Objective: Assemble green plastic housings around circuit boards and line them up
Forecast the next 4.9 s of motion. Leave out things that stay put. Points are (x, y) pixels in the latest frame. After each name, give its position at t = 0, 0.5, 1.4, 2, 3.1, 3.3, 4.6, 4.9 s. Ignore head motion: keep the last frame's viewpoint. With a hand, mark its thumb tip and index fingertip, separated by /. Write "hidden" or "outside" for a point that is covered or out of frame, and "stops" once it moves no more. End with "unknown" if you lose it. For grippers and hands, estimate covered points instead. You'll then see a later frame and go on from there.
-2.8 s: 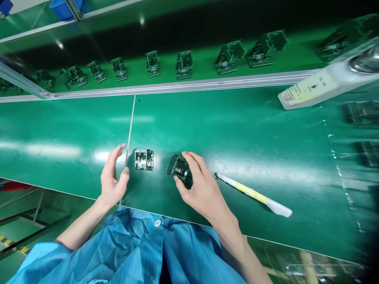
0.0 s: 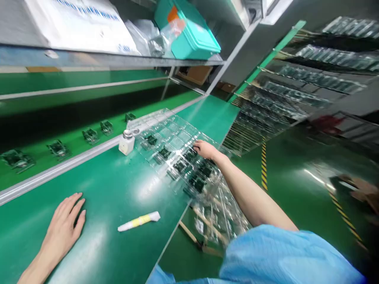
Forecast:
white pump dispenser bottle: (127, 143) (127, 143) (120, 147) (77, 206) (61, 202) (64, 201) (66, 201) (67, 201)
white brush with yellow tape: (139, 222) (139, 222) (139, 222) (139, 222) (138, 206) (144, 186) (144, 159) (126, 170)
left hand: (84, 212)/(86, 200) (90, 207)/(92, 197) (84, 207)/(85, 194) (85, 205)/(76, 190) (74, 206)/(60, 194) (74, 207)/(61, 195) (76, 206)/(63, 194) (76, 207)/(64, 193)
right hand: (189, 144)/(190, 139) (170, 126)/(168, 124) (112, 149)/(119, 141) (82, 208)/(82, 186) (143, 206)/(141, 206) (148, 187)/(144, 185) (138, 165)/(140, 160) (129, 168)/(127, 165)

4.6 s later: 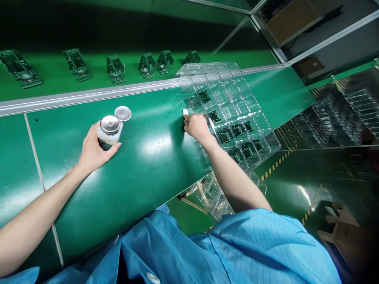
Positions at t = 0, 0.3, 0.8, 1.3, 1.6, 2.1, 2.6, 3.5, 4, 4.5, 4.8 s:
white pump dispenser bottle: (110, 133) (110, 133) (109, 132) (109, 131) (109, 132) (111, 133) (109, 133) (131, 132) (170, 126) (168, 121) (168, 121)
white brush with yellow tape: (187, 118) (164, 124) (179, 106) (171, 116) (172, 121) (174, 131) (185, 132) (187, 162) (201, 145) stops
green circuit board housing: (192, 58) (192, 58) (192, 58) (192, 58) (192, 58) (192, 58) (192, 58) (192, 58) (192, 58) (183, 58) (178, 58)
green circuit board housing: (115, 68) (115, 68) (115, 68) (115, 68) (115, 68) (115, 68) (115, 68) (115, 68) (115, 68) (115, 68) (143, 63)
left hand: (118, 140)/(106, 125) (118, 141)/(108, 125) (119, 142)/(107, 121) (119, 142)/(108, 121) (119, 141)/(108, 122) (120, 141)/(108, 122) (119, 141)/(107, 126) (138, 137)/(122, 123) (163, 138)/(158, 122) (121, 114)/(125, 92) (147, 84)/(149, 56)
right hand: (175, 123)/(179, 118) (167, 123)/(164, 119) (177, 111)/(174, 108) (173, 122)/(169, 118) (176, 123)/(172, 120) (179, 129)/(174, 126) (181, 139)/(175, 136) (192, 160)/(182, 151) (221, 102)/(219, 96) unknown

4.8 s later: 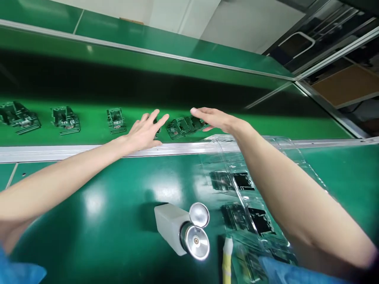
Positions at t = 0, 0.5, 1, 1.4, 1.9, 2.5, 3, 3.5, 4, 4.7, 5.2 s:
green circuit board housing: (200, 121) (193, 115) (37, 231) outside stops
green circuit board housing: (186, 125) (183, 121) (1, 267) outside stops
green circuit board housing: (175, 128) (172, 132) outside outside stops
green circuit board housing: (153, 132) (160, 127) outside outside hidden hidden hidden hidden hidden hidden hidden
green circuit board housing: (116, 120) (116, 120) (116, 120) (116, 120) (77, 108) (10, 105) outside outside stops
green circuit board housing: (65, 119) (65, 119) (65, 119) (50, 114) (84, 113) (26, 109) outside outside hidden hidden hidden
green circuit board housing: (19, 118) (19, 118) (19, 118) (19, 118) (19, 118) outside outside hidden hidden hidden hidden
green circuit board housing: hidden hidden outside outside outside outside outside (2, 113) (112, 219) outside outside
left hand: (158, 143)/(166, 116) (163, 129)/(167, 116) outside/(8, 207) outside outside (15, 118)/(11, 91) outside outside outside/(9, 274) outside outside
right hand: (190, 110)/(192, 112) (181, 124)/(193, 110) (16, 240)/(50, 195) outside/(12, 139) (79, 124)/(83, 95) (32, 116)/(49, 97) outside outside/(10, 101) (94, 220)/(123, 188) outside outside

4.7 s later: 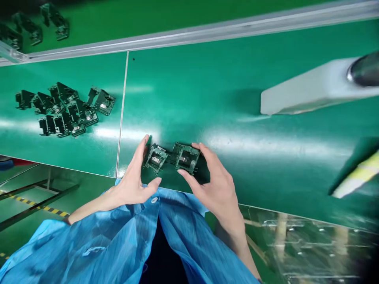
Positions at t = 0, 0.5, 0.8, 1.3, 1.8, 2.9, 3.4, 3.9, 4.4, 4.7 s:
green circuit board housing: (186, 158) (194, 154) (194, 156) (199, 161) (189, 162) (201, 166) (199, 171) (204, 172) (200, 173) (198, 174)
green circuit board housing: (156, 158) (164, 156) (166, 158) (172, 152) (161, 155) (175, 169) (165, 159) (179, 174) (168, 168) (167, 169)
left hand: (159, 178)/(144, 137) (162, 152)/(168, 149) (161, 153)/(168, 152) (159, 160)/(164, 126) (159, 172)/(163, 139) (171, 191)/(179, 144) (159, 181)/(163, 142) (172, 191)/(184, 153) (159, 187)/(166, 148) (160, 188)/(164, 150)
right hand: (181, 168)/(195, 140) (183, 165)/(201, 139) (182, 166)/(201, 139) (188, 172)/(203, 147) (172, 173)/(188, 141) (185, 183)/(207, 147) (178, 179)/(195, 149) (184, 189)/(209, 156) (177, 186)/(209, 159) (179, 186)/(208, 159)

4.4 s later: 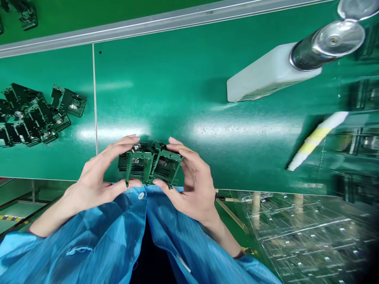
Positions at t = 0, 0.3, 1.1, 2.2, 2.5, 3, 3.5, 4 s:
green circuit board housing: (166, 165) (166, 166) (160, 161) (207, 156) (205, 136) (207, 132) (172, 152) (157, 158)
green circuit board housing: (137, 164) (138, 165) (134, 160) (118, 134) (132, 135) (117, 121) (150, 150) (148, 157)
left hand: (137, 183)/(133, 144) (138, 183)/(132, 146) (136, 178)/(132, 142) (117, 147)/(95, 111) (102, 118)/(129, 118) (97, 120)/(120, 116) (149, 159)/(146, 136) (149, 172)/(160, 137)
right hand: (154, 179)/(176, 149) (156, 179)/(174, 150) (152, 175)/(163, 144) (193, 169)/(246, 126) (242, 119)/(202, 117) (205, 143)/(222, 115) (161, 161)/(168, 131) (145, 175)/(149, 140)

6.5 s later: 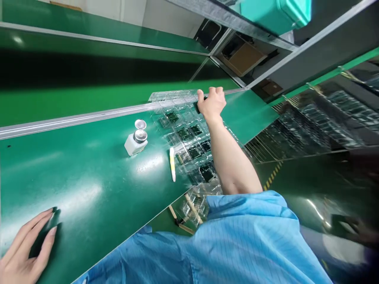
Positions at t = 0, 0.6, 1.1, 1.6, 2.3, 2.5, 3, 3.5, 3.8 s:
green circuit board housing: outside outside (11, 180) (87, 194) (77, 210) (74, 213) (49, 234) (58, 231) (74, 221)
green circuit board housing: hidden outside outside (42, 221) (50, 223) (51, 223) (35, 238) (36, 238) (31, 248)

